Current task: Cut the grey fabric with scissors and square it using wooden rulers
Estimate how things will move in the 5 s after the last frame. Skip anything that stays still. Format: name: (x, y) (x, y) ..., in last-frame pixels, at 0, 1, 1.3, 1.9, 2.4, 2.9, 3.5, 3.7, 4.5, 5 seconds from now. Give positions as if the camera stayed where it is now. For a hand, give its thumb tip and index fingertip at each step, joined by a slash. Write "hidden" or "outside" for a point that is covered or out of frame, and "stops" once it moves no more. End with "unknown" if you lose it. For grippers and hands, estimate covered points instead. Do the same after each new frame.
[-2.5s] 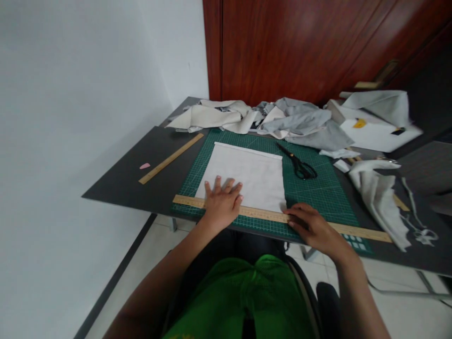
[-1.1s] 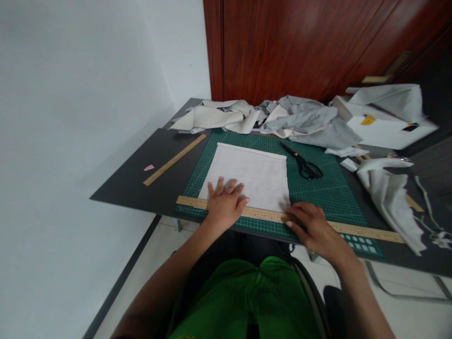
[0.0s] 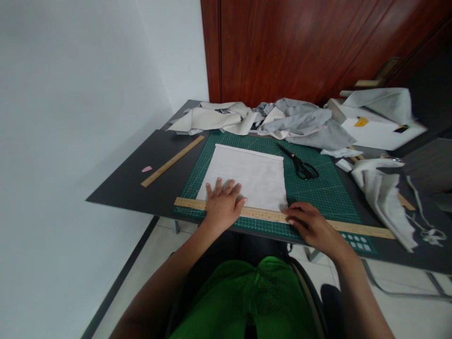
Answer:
left hand: (243, 199)/(241, 187) (253, 211)/(244, 210) (253, 209)/(243, 209) (253, 207)/(243, 209) (254, 209)/(243, 210) (251, 205)/(241, 200) (254, 204)/(236, 185) (252, 203)/(236, 185) (251, 204)/(235, 187) (251, 206)/(243, 208)
right hand: (290, 219)/(282, 214) (282, 224)/(276, 218) (282, 224)/(277, 218) (282, 225)/(278, 219) (282, 226)/(278, 220) (283, 226)/(277, 220) (283, 226)/(277, 218) (282, 226)/(277, 219) (284, 227)/(277, 220) (282, 223)/(275, 218)

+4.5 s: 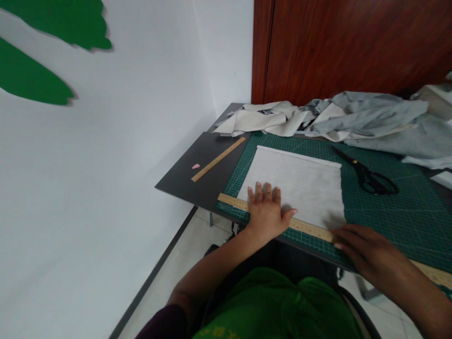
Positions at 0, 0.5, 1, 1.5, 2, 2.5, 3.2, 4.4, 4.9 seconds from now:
left hand: (296, 210)/(277, 189) (296, 213)/(286, 213) (297, 211)/(286, 213) (297, 211)/(285, 212) (297, 210)/(286, 212) (297, 210)/(286, 212) (298, 214)/(286, 213) (302, 217)/(290, 216) (299, 222)/(290, 219)
right hand: (339, 245)/(329, 235) (338, 240)/(327, 232) (342, 238)/(332, 233) (340, 237)/(334, 234) (341, 239)/(337, 236) (342, 241)/(336, 239) (340, 244)/(335, 239) (309, 200)/(300, 187) (310, 200)/(303, 184)

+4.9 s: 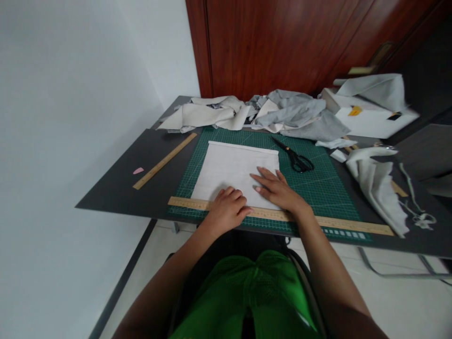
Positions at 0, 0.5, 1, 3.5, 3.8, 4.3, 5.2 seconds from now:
right hand: (257, 189)/(251, 175) (279, 201)/(271, 190) (269, 214)/(265, 215) (266, 216)/(263, 219) (266, 217)/(262, 219) (266, 217)/(262, 219) (280, 209)/(275, 214)

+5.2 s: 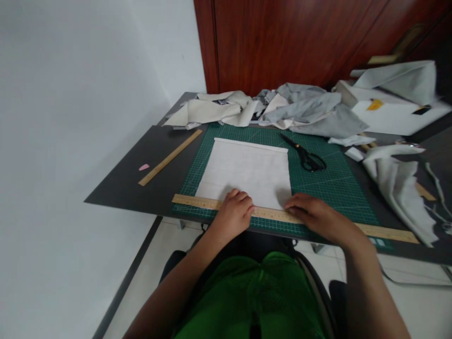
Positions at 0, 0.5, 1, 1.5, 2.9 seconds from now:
left hand: (253, 207)/(250, 213) (253, 206)/(250, 213) (254, 206)/(250, 213) (253, 204)/(250, 211) (260, 220)/(255, 221)
right hand: (289, 209)/(283, 214) (298, 213)/(289, 217) (298, 213)/(289, 217) (267, 213)/(265, 215) (269, 230)/(261, 224)

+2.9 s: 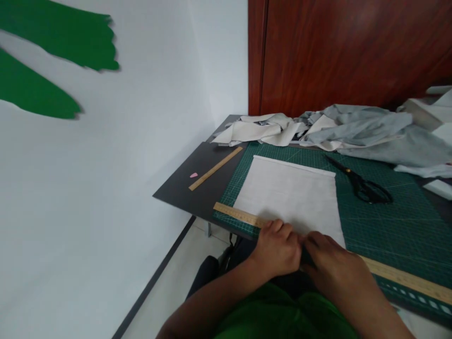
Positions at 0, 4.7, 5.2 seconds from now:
long wooden ruler: (332, 252) hidden (321, 249)
short wooden ruler: (218, 167) (226, 170) (222, 167)
left hand: (300, 244)/(293, 244) (238, 163)/(231, 157) (230, 162)/(228, 158)

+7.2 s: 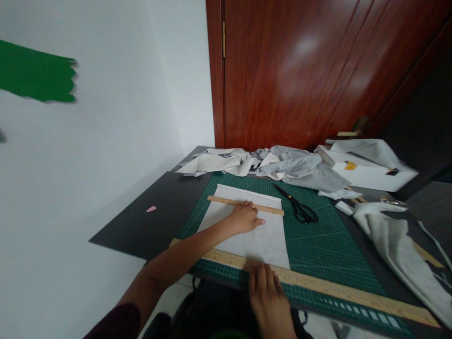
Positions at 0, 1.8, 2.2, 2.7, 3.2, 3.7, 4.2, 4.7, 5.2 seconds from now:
short wooden ruler: (245, 205) (249, 189) (249, 187) (250, 187) (249, 185) (250, 186) (250, 187) (250, 187) (252, 190)
left hand: (264, 223)/(255, 215) (266, 209)/(255, 192) (267, 201)/(256, 193) (270, 199)/(256, 194) (269, 199)/(257, 193) (269, 200)/(257, 192) (271, 201)/(258, 192) (270, 202)/(258, 192) (271, 205)/(257, 195)
right hand: (261, 283)/(252, 268) (263, 285)/(252, 274) (263, 284)/(253, 267) (265, 283)/(256, 267) (265, 288)/(256, 267) (289, 273)/(276, 264) (300, 279)/(283, 265) (300, 280)/(283, 267) (301, 287)/(288, 275)

